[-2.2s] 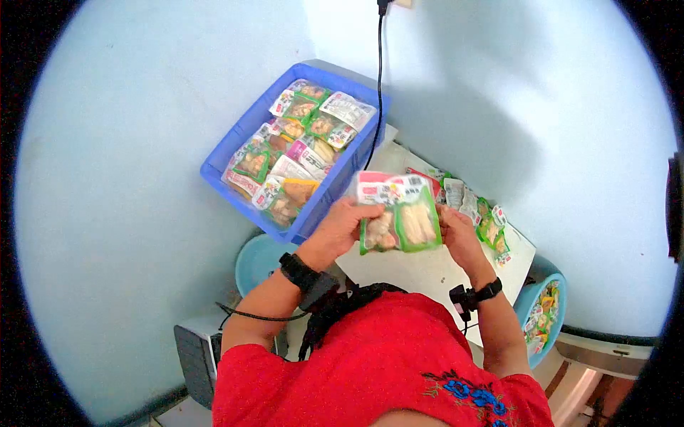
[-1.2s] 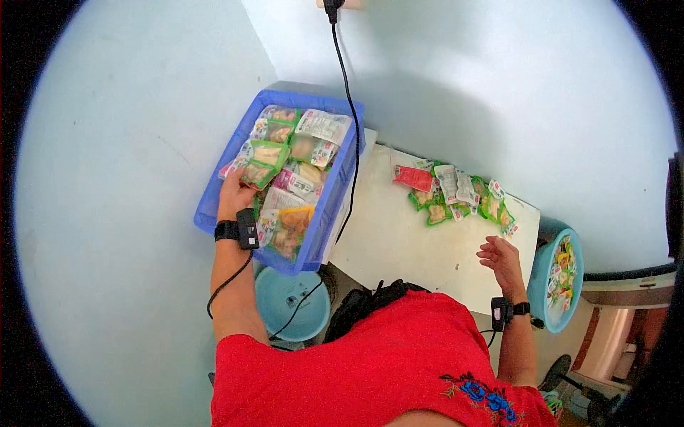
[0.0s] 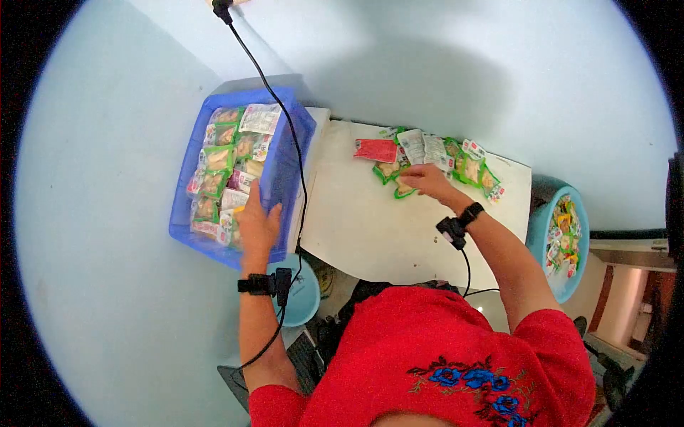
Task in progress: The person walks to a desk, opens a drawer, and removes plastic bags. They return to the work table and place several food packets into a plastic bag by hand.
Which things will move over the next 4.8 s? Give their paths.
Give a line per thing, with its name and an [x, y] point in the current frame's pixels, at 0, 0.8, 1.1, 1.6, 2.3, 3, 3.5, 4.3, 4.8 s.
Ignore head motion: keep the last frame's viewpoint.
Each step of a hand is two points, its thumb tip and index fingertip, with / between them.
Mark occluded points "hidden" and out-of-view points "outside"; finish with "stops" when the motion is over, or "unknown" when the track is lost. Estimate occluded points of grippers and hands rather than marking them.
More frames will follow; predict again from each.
left hand: [276, 207]/[254, 183] [262, 207]/[252, 184] [264, 200]/[257, 175] [445, 227]/[461, 201] [539, 289]/[551, 282] [565, 389]/[566, 386] [559, 405]/[558, 401] outside outside
right hand: [403, 181]/[401, 177] [458, 263]/[457, 250] [503, 347]/[508, 342] [486, 389]/[484, 389] [481, 421]/[476, 420] outside outside outside outside

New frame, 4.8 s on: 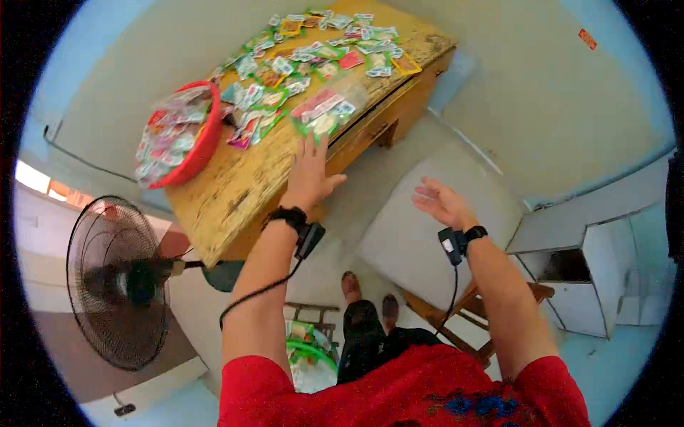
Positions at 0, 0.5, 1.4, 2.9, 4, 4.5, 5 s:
wooden desk drawer: [369, 132] [369, 132] [389, 145] [403, 148] stops
bunch of clear plastic bags: hidden hidden [364, 150] [364, 150] [383, 183] [352, 161] [365, 160]
left hand: [341, 176]/[327, 136] [338, 132]/[332, 101] [340, 130]/[337, 101] unknown
right hand: [428, 180]/[422, 181] [383, 131]/[384, 135] [425, 149]/[415, 152] [433, 139]/[431, 134] [379, 190]/[379, 185] [344, 155]/[342, 156] [369, 158]/[367, 154]

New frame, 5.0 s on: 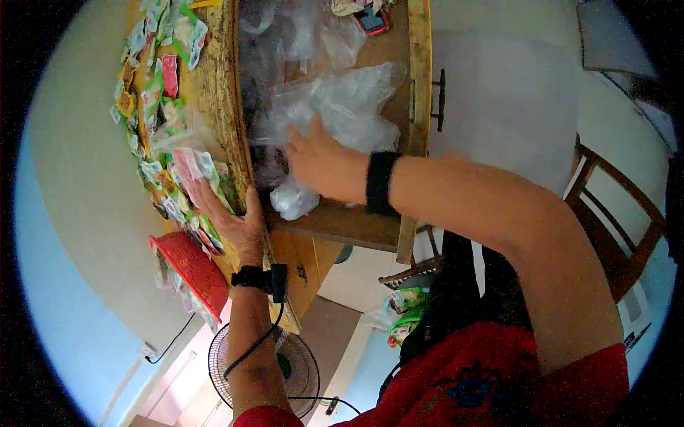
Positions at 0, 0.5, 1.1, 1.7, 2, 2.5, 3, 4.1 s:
wooden desk drawer: [337, 120] [337, 120] [337, 120] [337, 120] [333, 97] [274, 97] [291, 147] hidden
bunch of clear plastic bags: [315, 155] [301, 155] [295, 173] [430, 173] [411, 177] [295, 172] [517, 273] [545, 388]
left hand: [250, 189]/[203, 177] [245, 194]/[196, 181] [242, 193]/[193, 184] [239, 194]/[194, 183] [233, 196]/[195, 182] [226, 202]/[194, 183] [227, 206]/[193, 192] [617, 368]/[632, 351]
right hand: [310, 172]/[305, 161] [317, 177]/[309, 171] [321, 177]/[315, 168] [452, 154]/[458, 100] [418, 153]/[428, 96] [295, 151]/[290, 94] [533, 273]/[532, 255] [541, 391]/[543, 386]

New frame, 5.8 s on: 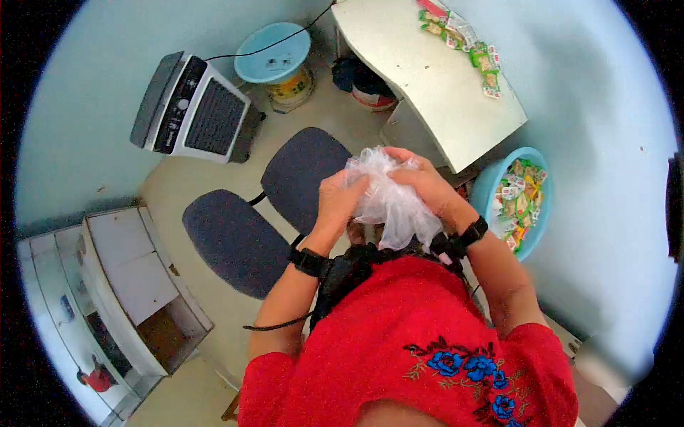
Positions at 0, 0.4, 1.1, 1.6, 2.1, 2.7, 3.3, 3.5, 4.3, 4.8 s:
bunch of clear plastic bags: [387, 194] [349, 115] [421, 76] [468, 61] [388, 2] outside outside outside outside outside
single clear zip bag: hidden [487, 134] [527, 101] [487, 65] [450, 27] [484, 49] [487, 64] [484, 70] [459, 26] [466, 13]
left hand: [366, 178]/[367, 174] [350, 110]/[348, 107] [422, 67]/[412, 49] [486, 51]/[480, 42] outside outside outside outside [457, 8]/[451, 13] outside/[446, 3]
right hand: [393, 175]/[382, 156] [481, 125]/[480, 116] [537, 91]/[528, 86] [466, 57]/[466, 56] [445, 29]/[446, 27] [472, 42]/[469, 48] [485, 59]/[479, 62] [480, 63]/[474, 66] [454, 27]/[446, 29] [489, 33]/[477, 34]

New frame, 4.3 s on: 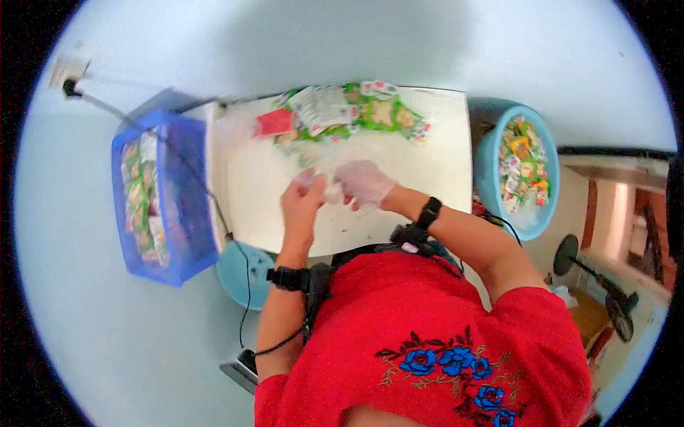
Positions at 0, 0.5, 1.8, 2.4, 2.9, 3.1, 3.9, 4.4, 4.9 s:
single clear zip bag: [342, 176] [331, 167] [328, 221] [261, 221] [278, 195] [282, 192] [272, 192] [271, 195] [282, 186]
left hand: [319, 179]/[316, 174] [299, 177]/[300, 179] [301, 242]/[300, 243] [239, 246]/[237, 249] [311, 205]/[304, 203] [313, 202]/[308, 203] [299, 202]/[295, 201] [314, 214]/[309, 207] [308, 212]/[302, 200]
right hand: [340, 185]/[335, 187] [383, 169]/[368, 166] [366, 159]/[363, 163] [310, 164]/[313, 167] [307, 186]/[307, 191] [313, 185]/[313, 188] [315, 209]/[302, 201] [319, 199]/[299, 194] [324, 178]/[317, 175]

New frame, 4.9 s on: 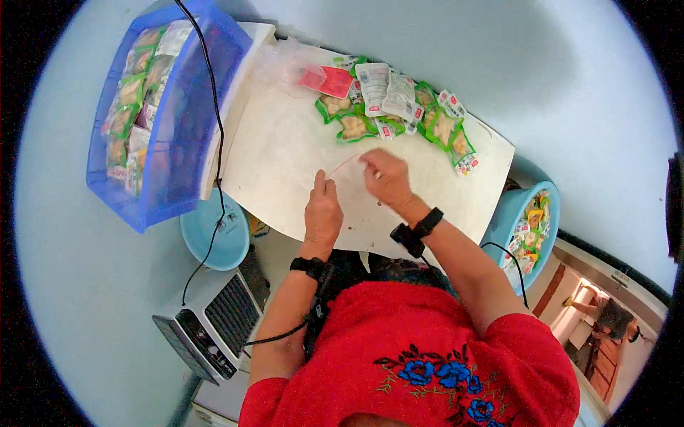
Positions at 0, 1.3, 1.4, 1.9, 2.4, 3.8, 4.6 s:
single clear zip bag: [315, 155] [320, 166] [319, 167] [314, 171] [318, 169] [320, 177] [318, 181]
pink and white snack packet: [400, 96] [389, 185] [384, 183] [373, 180] [332, 177] [310, 186] [309, 189]
green snack packet: [462, 151] [462, 151] [462, 151] [462, 151] [462, 151] [457, 139] [430, 193]
left hand: [329, 196]/[330, 181] [347, 202]/[346, 164] [349, 203]/[348, 164] [343, 205]/[338, 166] [355, 206]/[358, 169] [342, 214]/[349, 170] [346, 212]/[357, 172]
right hand: [369, 168]/[363, 162] [407, 191]/[401, 176] [399, 191]/[393, 175] [391, 188]/[382, 175] [354, 176]/[342, 169] [454, 147]/[460, 142] [448, 198]/[446, 192]

